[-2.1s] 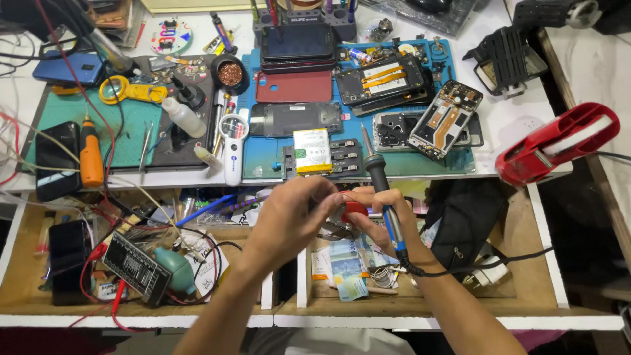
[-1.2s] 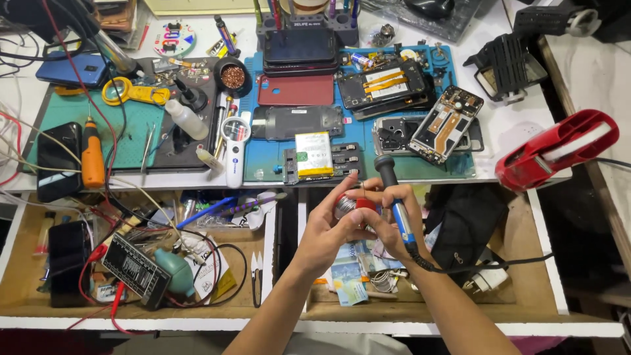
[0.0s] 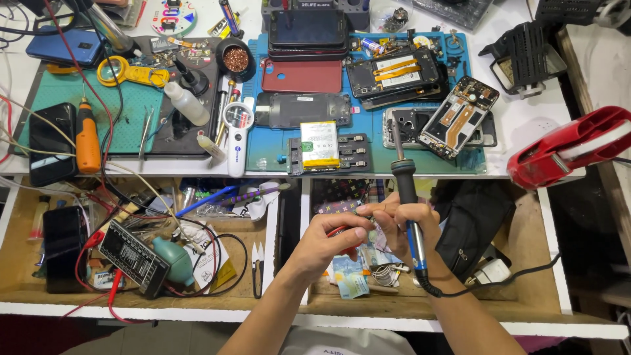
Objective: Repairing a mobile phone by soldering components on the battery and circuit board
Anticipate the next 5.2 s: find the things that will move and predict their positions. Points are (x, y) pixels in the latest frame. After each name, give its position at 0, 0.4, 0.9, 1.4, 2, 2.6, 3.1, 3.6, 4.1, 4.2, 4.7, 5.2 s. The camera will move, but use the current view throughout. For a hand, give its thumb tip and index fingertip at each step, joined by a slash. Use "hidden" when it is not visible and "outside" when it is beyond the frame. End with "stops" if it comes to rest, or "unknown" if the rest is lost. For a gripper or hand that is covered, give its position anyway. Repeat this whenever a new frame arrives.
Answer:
blue and black soldering iron: (409, 202) (443, 194) (443, 173) (391, 206) (373, 198) (371, 209) (389, 176) (389, 192) (384, 192) (383, 193) (378, 191) (376, 192)
red spool of solder wire: (338, 232) (318, 222) (276, 171) (266, 185) (301, 201) (304, 210) (282, 175) hidden hidden hidden hidden hidden
left hand: (367, 233)/(372, 230) (349, 221)/(348, 218) (294, 160)/(289, 159) (283, 170)/(287, 167) (324, 195)/(325, 194) (333, 206)/(334, 201) (296, 161)/(296, 162) (306, 170)/(305, 175) (307, 165)/(300, 168) stops
right hand: (377, 212)/(396, 228) (456, 229)/(431, 206) (437, 166)/(447, 166) (384, 202)/(386, 195) (343, 198)/(359, 188) (338, 201)/(353, 195) (386, 169)/(386, 148) (367, 188)/(369, 188) (370, 187)/(373, 186) (369, 188)/(372, 185) (364, 186)/(367, 184) (362, 188)/(364, 185)

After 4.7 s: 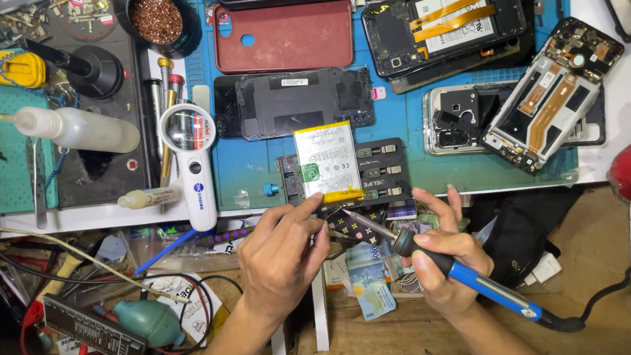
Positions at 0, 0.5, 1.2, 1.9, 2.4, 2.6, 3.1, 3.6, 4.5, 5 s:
left hand: (322, 219)/(316, 229) (323, 220)/(316, 228) (328, 217)/(319, 224) (331, 218)/(323, 220) stops

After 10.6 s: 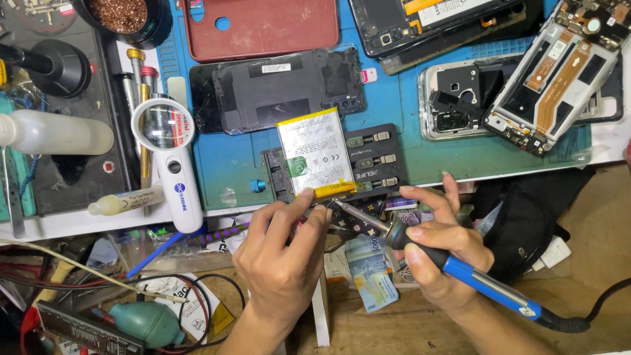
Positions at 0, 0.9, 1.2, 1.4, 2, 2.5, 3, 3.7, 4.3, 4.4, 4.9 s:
red spool of solder wire: hidden hidden hidden hidden hidden (261, 243) (250, 250) (247, 258) (259, 248) (259, 245) hidden
left hand: (323, 208)/(320, 214) (321, 209)/(320, 214) (321, 205)/(321, 213) (323, 206)/(322, 212) (328, 206)/(318, 212) (284, 221)/(284, 228) (230, 232)/(245, 230) (278, 229)/(272, 235) (287, 223)/(282, 226) (287, 222)/(281, 229) (301, 227)/(298, 236)

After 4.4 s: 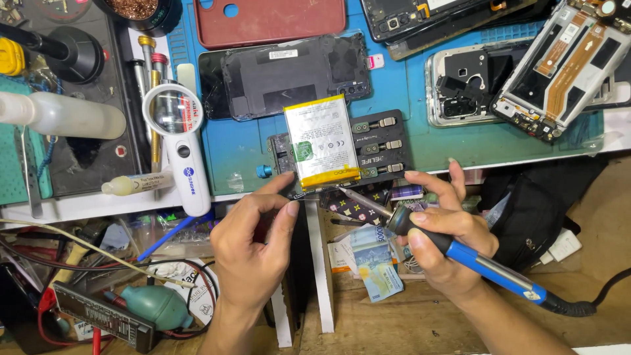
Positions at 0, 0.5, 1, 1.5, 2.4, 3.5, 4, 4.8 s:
blue and black soldering iron: (444, 244) (443, 244) (441, 242) (440, 243) (440, 242) (438, 241) (452, 243) (496, 235)
left hand: (292, 205)/(286, 212) (305, 210)/(302, 219) (307, 213)/(300, 225) (306, 213)/(299, 227) (306, 211)/(299, 223) (306, 212)/(299, 221) (306, 212)/(299, 221) (264, 209)/(263, 211)
right hand: (417, 231)/(420, 225) (417, 234)/(419, 228) (416, 232)/(420, 226) (415, 233)/(417, 227) (415, 233)/(420, 226) (414, 231)/(416, 224) (428, 232)/(431, 227) (472, 225)/(474, 221)

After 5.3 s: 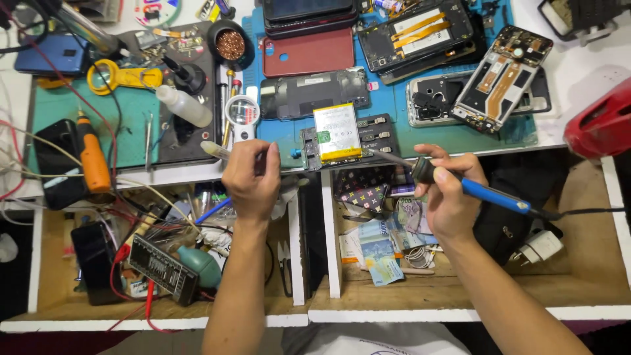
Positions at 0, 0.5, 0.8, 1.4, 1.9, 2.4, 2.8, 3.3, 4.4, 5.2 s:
blue and black soldering iron: (457, 182) (454, 182) (450, 179) (447, 178) (442, 183) (423, 181) (419, 178) stops
red spool of solder wire: (260, 164) hidden hidden hidden hidden (277, 155) (269, 150) stops
left hand: (271, 144)/(270, 150) (288, 137)/(284, 140) (290, 136)/(281, 136) (284, 137)/(275, 127) (287, 142)/(282, 127) (283, 146)/(281, 133) (327, 163)/(318, 141) stops
right hand: (438, 166)/(436, 162) (437, 166)/(435, 164) (431, 167)/(430, 164) (432, 164)/(431, 163) (426, 177)/(425, 177) (406, 176)/(406, 174) (403, 177)/(403, 175) stops

